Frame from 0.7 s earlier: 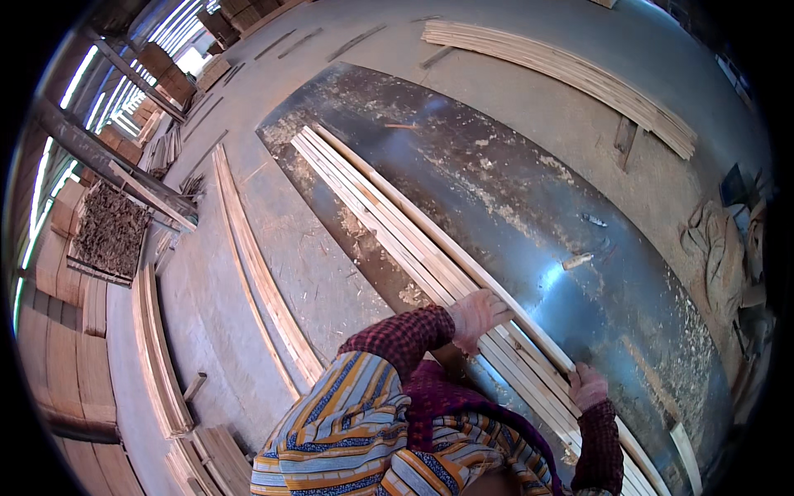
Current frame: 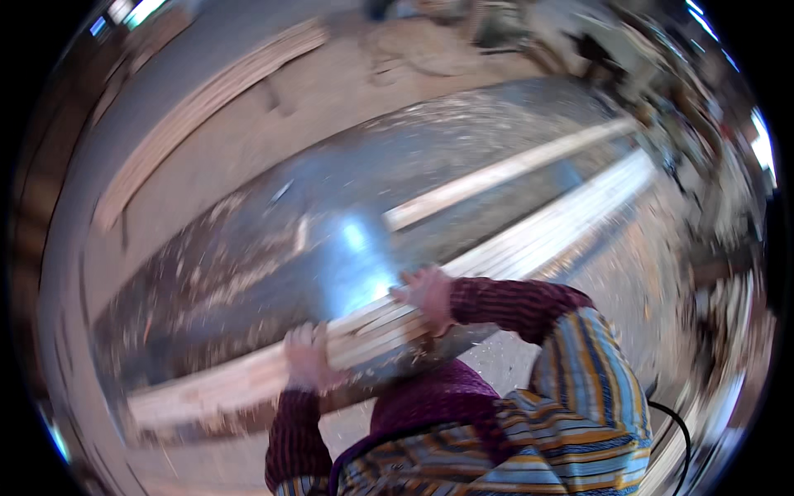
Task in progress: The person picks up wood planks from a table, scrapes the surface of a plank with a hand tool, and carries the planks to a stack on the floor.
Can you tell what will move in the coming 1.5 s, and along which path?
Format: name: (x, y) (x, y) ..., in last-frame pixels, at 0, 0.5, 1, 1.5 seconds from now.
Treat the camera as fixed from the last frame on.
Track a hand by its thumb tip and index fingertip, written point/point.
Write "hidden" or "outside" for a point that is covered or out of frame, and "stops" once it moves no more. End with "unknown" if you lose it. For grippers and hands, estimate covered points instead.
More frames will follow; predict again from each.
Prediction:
bundle of long pale wood planks: (372, 329) (391, 337) (375, 345) (324, 378)
left hand: (347, 368)/(326, 321) (348, 375)/(310, 356) (298, 355)/(313, 355) (313, 374)/(325, 368)
right hand: (435, 335)/(395, 288) (424, 322)/(406, 312) (431, 336)/(424, 321) (308, 233)/(300, 229)

